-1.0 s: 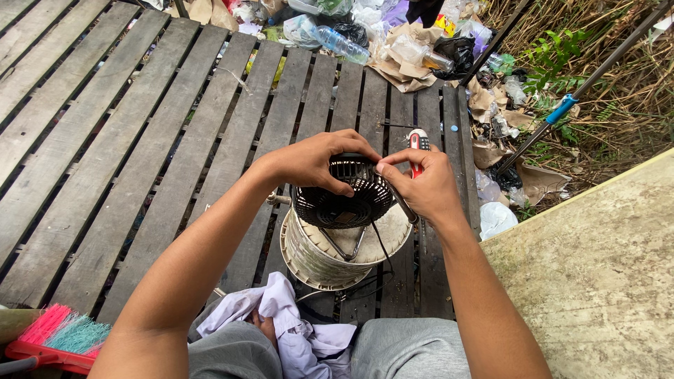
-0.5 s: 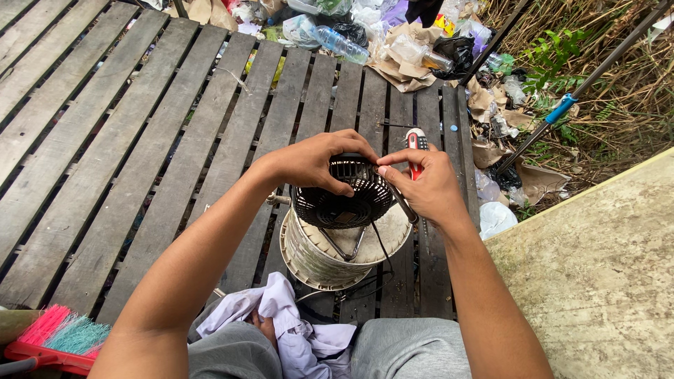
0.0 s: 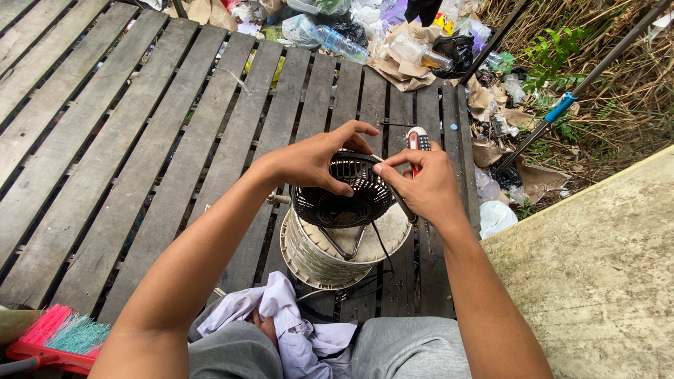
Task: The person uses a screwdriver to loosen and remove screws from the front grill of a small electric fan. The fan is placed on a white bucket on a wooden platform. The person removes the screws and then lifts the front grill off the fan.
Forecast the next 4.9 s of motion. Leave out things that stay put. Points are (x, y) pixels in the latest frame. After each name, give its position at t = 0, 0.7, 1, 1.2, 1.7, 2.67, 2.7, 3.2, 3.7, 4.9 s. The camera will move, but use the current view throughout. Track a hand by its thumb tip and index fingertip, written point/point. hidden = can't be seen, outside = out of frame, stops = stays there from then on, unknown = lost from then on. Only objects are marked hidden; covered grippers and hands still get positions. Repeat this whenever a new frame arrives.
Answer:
small black electric fan: (340, 193) (341, 193) (342, 193) (342, 192) (345, 192) (343, 187) (343, 186) (341, 185) (340, 179) (327, 177)
bent metal fan stand: (377, 217) (377, 217) (377, 217) (377, 217) (377, 217) (380, 210) (379, 210) (381, 211) (381, 204) (376, 195)
screwdriver with red, white and black handle: (420, 168) (420, 169) (427, 169) (446, 166) (422, 186) (418, 178) (419, 176) (424, 171) (425, 168) (416, 167)
left hand: (347, 197)/(376, 131) (349, 196)/(375, 139) (349, 197)/(375, 142) (349, 196)/(374, 151) (350, 200)/(379, 158) (348, 197)/(366, 146) (348, 196)/(366, 144) (347, 192)/(365, 142) (341, 186)/(363, 134) (315, 183)/(344, 138)
right hand: (376, 170)/(385, 167) (378, 172)/(383, 162) (392, 166)/(391, 157) (411, 159)/(413, 155) (404, 192)/(402, 185) (386, 191)/(400, 195) (387, 188)/(399, 193) (395, 181)/(410, 188) (397, 180)/(414, 187) (379, 175)/(389, 169)

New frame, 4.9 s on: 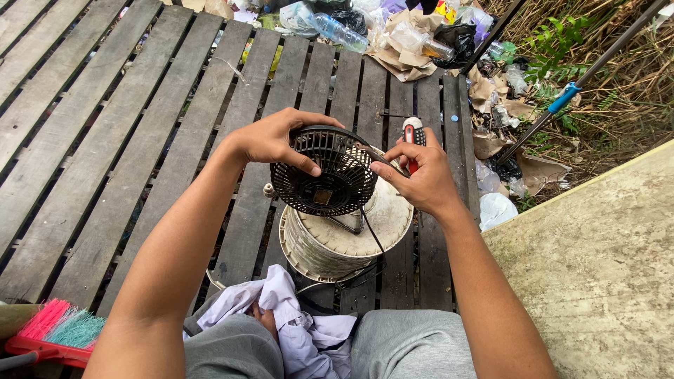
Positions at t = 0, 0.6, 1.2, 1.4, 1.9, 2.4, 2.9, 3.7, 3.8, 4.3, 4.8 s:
small black electric fan: (324, 172) (324, 172) (325, 175) (326, 175) (327, 175) (327, 173) (324, 168) (341, 149) (340, 145) (335, 147) (330, 133)
bent metal fan stand: (374, 189) (373, 192) (375, 200) (376, 204) (375, 206) (376, 203) (367, 198) (382, 188) (383, 188) (396, 191) (403, 192)
screwdriver with red, white and black handle: (415, 161) (407, 147) (431, 138) (446, 146) (419, 170) (418, 176) (407, 163) (427, 157) (429, 153) (439, 149) (452, 153)
left hand: (312, 178)/(341, 131) (315, 178)/(345, 133) (316, 181)/(346, 133) (317, 183)/(348, 137) (319, 182)/(351, 135) (321, 180)/(349, 133) (325, 169)/(339, 120) (317, 153)/(324, 118) (316, 148)/(324, 115) (315, 123)/(322, 126) (304, 101)/(314, 114)
right hand: (378, 170)/(387, 164) (362, 159)/(369, 136) (385, 142)/(391, 129) (406, 148)/(411, 139) (394, 182)/(397, 172) (384, 207)/(388, 166) (360, 189)/(375, 164) (401, 145)/(416, 175) (407, 142)/(405, 154) (423, 134)/(426, 152) (436, 131)/(439, 155)

